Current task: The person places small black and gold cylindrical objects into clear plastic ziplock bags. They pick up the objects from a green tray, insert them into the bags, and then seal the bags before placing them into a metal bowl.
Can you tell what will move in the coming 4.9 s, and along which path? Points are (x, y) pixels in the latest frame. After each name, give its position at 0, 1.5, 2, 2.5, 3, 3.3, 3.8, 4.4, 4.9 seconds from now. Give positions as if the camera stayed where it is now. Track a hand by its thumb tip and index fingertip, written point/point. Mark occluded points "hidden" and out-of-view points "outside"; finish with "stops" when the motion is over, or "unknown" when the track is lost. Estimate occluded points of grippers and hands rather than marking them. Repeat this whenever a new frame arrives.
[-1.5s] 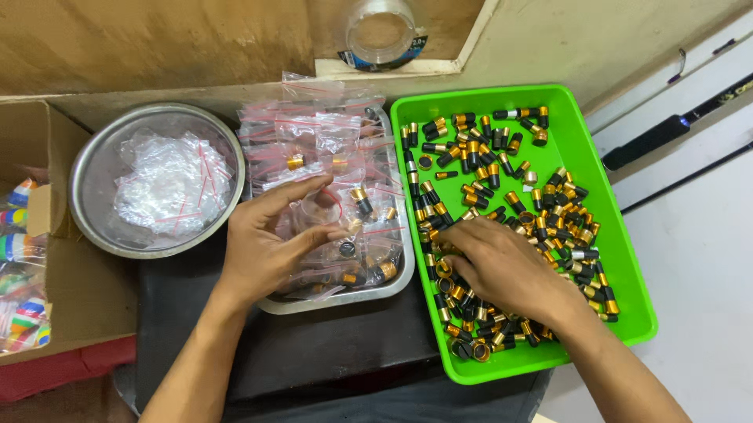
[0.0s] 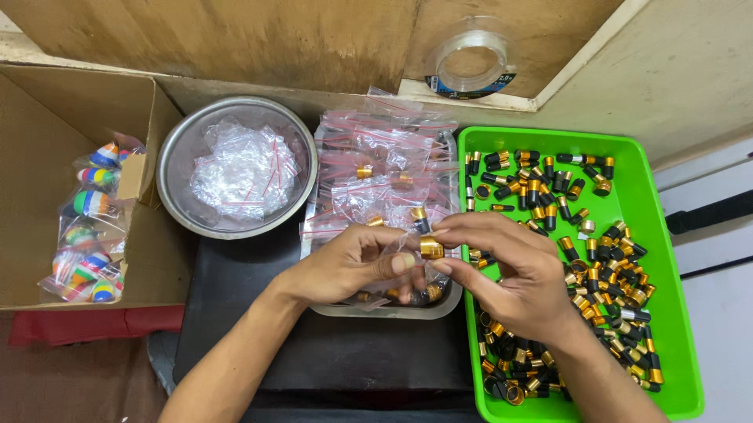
clear ziplock bag with red strip: (398, 261) (410, 258) (416, 260) (421, 255) (425, 251) (434, 254) (439, 255) (389, 232) (350, 187)
black and gold cylindrical cap: (432, 247) (431, 246) (405, 265) (414, 268) (414, 266) (418, 266) (415, 267) (384, 251) (359, 203)
left hand: (408, 265)/(438, 263) (405, 250)/(438, 243) (415, 262)/(442, 248) (421, 257)/(429, 231) (422, 244)/(426, 235) (423, 244)/(435, 236) (423, 245)/(430, 245) (371, 209)/(382, 204) (338, 157)/(343, 147)
right hand: (437, 264)/(439, 240) (432, 255)/(448, 233) (427, 260)/(424, 256) (444, 251)/(438, 245) (442, 248)/(446, 229) (439, 246)/(434, 241) (436, 249)/(433, 248) (459, 228)/(455, 229) (454, 224)/(452, 225)

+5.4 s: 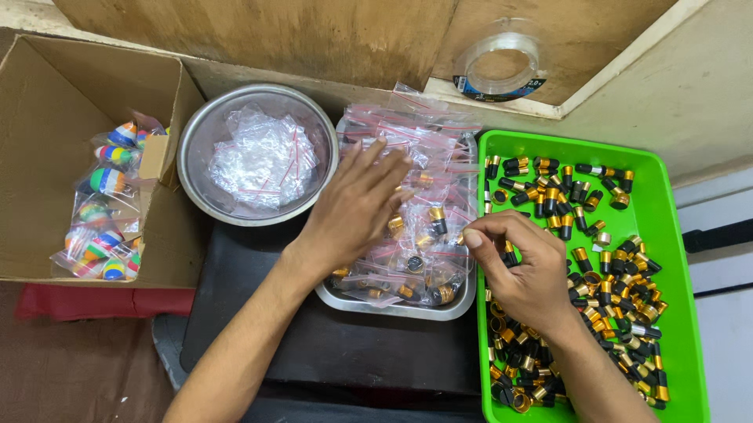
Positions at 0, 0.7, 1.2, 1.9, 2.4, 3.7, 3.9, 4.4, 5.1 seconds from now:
clear ziplock bag with red strip: hidden hidden hidden hidden (280, 150) (433, 252) (442, 255) (447, 244) (447, 241)
left hand: (410, 194)/(410, 171) (407, 208)/(422, 170) (405, 200)/(403, 155) (282, 152)/(285, 120) (273, 148)/(275, 125) (435, 250)/(433, 240) (437, 251)/(437, 249) (434, 236)/(435, 233) (447, 251)/(450, 218)
right hand: (469, 229)/(465, 234) (399, 264)/(416, 201) (416, 266)/(424, 192) (457, 242)/(454, 199) (455, 240)/(451, 203) (454, 244)/(452, 239) (458, 245)/(458, 258) (466, 249)/(466, 233) (451, 245)/(438, 254)

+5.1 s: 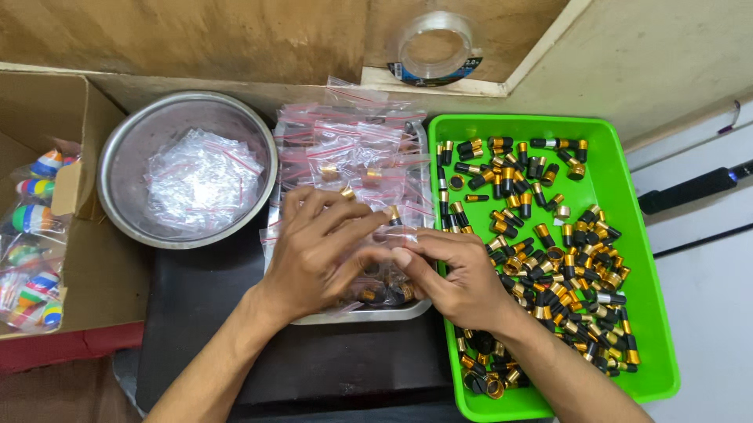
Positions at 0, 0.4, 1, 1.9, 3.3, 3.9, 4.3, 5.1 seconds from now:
clear ziplock bag with red strip: (391, 244) (395, 249) (380, 231) (371, 232) (363, 271) (380, 264) (386, 260) (389, 257)
black and gold cylindrical cap: hidden hidden hidden (502, 310) (387, 253) (385, 263) (386, 262) (392, 262)
left hand: (390, 255)/(391, 219) (400, 250)/(400, 221) (391, 241)/(377, 210) (391, 242)/(374, 203) (372, 265)/(382, 287) (378, 282)/(395, 262) (383, 281)/(393, 252) (388, 263)/(396, 231)
right hand: (395, 248)/(384, 258) (393, 270)/(378, 247) (423, 248)/(409, 228) (496, 327)/(496, 298) (398, 268)/(397, 250) (402, 257)/(397, 250) (410, 252)/(405, 245) (417, 246)/(408, 238)

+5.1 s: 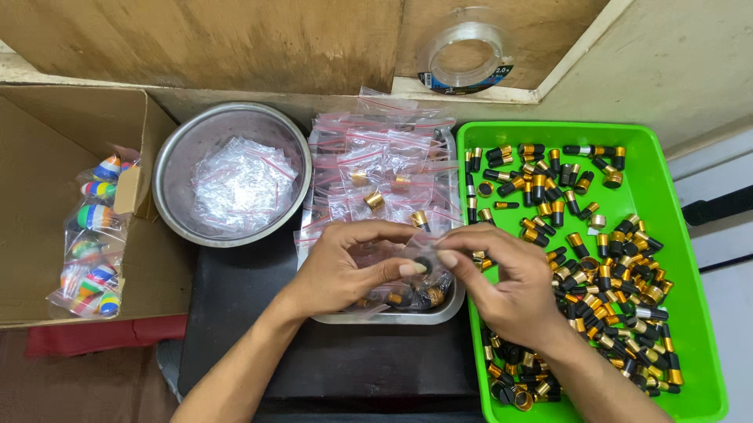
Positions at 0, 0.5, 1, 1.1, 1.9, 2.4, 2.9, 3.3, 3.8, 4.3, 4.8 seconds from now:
clear ziplock bag with red strip: (418, 261) (415, 260) (417, 268) (419, 269) (416, 263) (366, 226) (345, 242) (342, 253) (340, 245) stops
black and gold cylindrical cap: (421, 266) (413, 265) (416, 271) (417, 273) (414, 269) (365, 242) (349, 261) (341, 269) (342, 262) stops
left hand: (417, 267)/(425, 235) (409, 251)/(414, 243) (414, 254)/(424, 253) (415, 258)/(429, 258) (400, 249)/(412, 252) (355, 206)/(364, 202) (329, 221)/(336, 214) (325, 238)/(337, 233) (326, 225)/(321, 201) (398, 305)/(386, 223) (401, 307)/(394, 215)
right hand: (446, 250)/(438, 243) (441, 249)/(445, 230) (432, 258)/(433, 244) (429, 259)/(430, 255) (441, 252)/(446, 257) (453, 239)/(451, 229) (447, 242)/(445, 236) (449, 243)/(444, 238) (452, 247)/(448, 242) (430, 271)/(436, 228) (389, 283)/(404, 213)

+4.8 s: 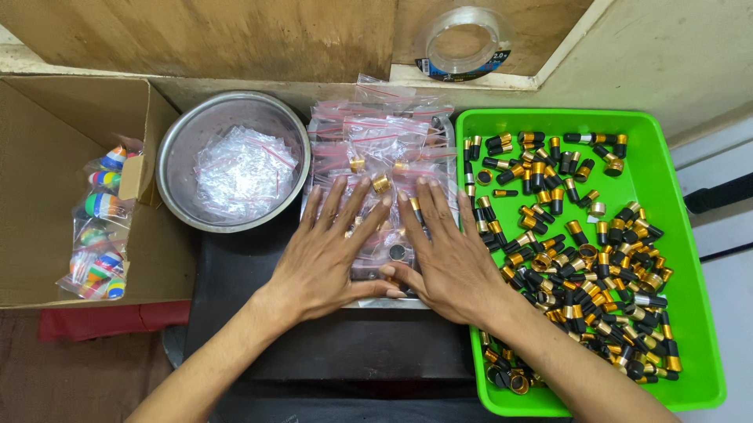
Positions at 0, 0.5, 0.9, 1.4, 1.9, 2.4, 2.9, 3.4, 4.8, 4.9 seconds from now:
clear ziplock bag with red strip: hidden hidden hidden hidden hidden hidden hidden (254, 181) (432, 233) (435, 234)
left hand: (396, 291)/(389, 200) (390, 298)/(383, 199) (377, 325)/(380, 214) (392, 277)/(386, 193) (391, 276)/(382, 193) (390, 280)/(379, 192) (272, 180)/(278, 161) (255, 206)/(242, 187) (430, 227)/(429, 229) (428, 230)/(427, 226)
right hand: (385, 267)/(400, 199) (394, 265)/(405, 192) (404, 260)/(407, 194) (382, 250)/(388, 178) (358, 196)/(358, 141) (359, 189)/(359, 139) (495, 197)/(486, 156) (504, 196)/(493, 175) (458, 240)/(450, 225) (456, 239)/(450, 231)

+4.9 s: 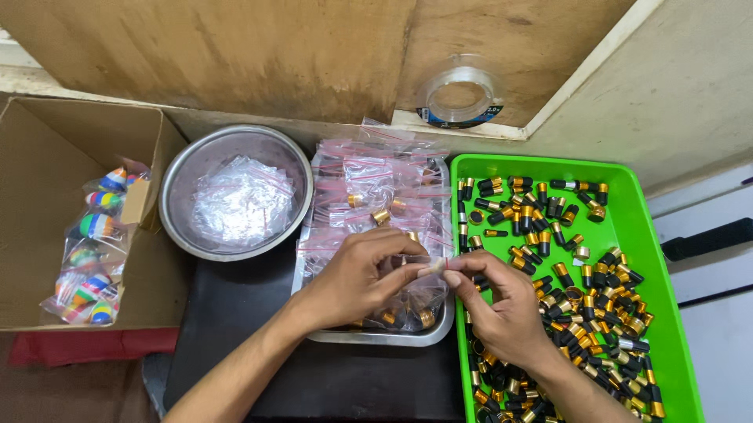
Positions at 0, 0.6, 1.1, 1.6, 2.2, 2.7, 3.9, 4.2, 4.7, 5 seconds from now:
clear ziplock bag with red strip: (431, 271) (427, 281) (428, 282) (428, 287) (433, 281) (436, 286) (418, 278) (417, 277) (417, 276) (418, 285)
black and gold cylindrical cap: hidden hidden hidden hidden hidden hidden hidden (578, 300) (567, 297) (507, 269)
left hand: (425, 268)/(424, 264) (416, 274)/(415, 276) (418, 276)/(411, 276) (421, 272)/(416, 274) (425, 276)/(430, 267) (447, 307)/(445, 263) (425, 291)/(422, 255) (424, 291)/(420, 250) (422, 290)/(419, 251) (419, 300)/(423, 257)
right hand: (450, 277)/(445, 269) (450, 279)/(448, 285) (452, 287)/(451, 275) (441, 296)/(444, 285) (444, 295)/(438, 290) (448, 296)/(431, 274) (577, 296)/(574, 270) (570, 308)/(571, 287) (563, 311)/(564, 287) (499, 282)/(498, 252)

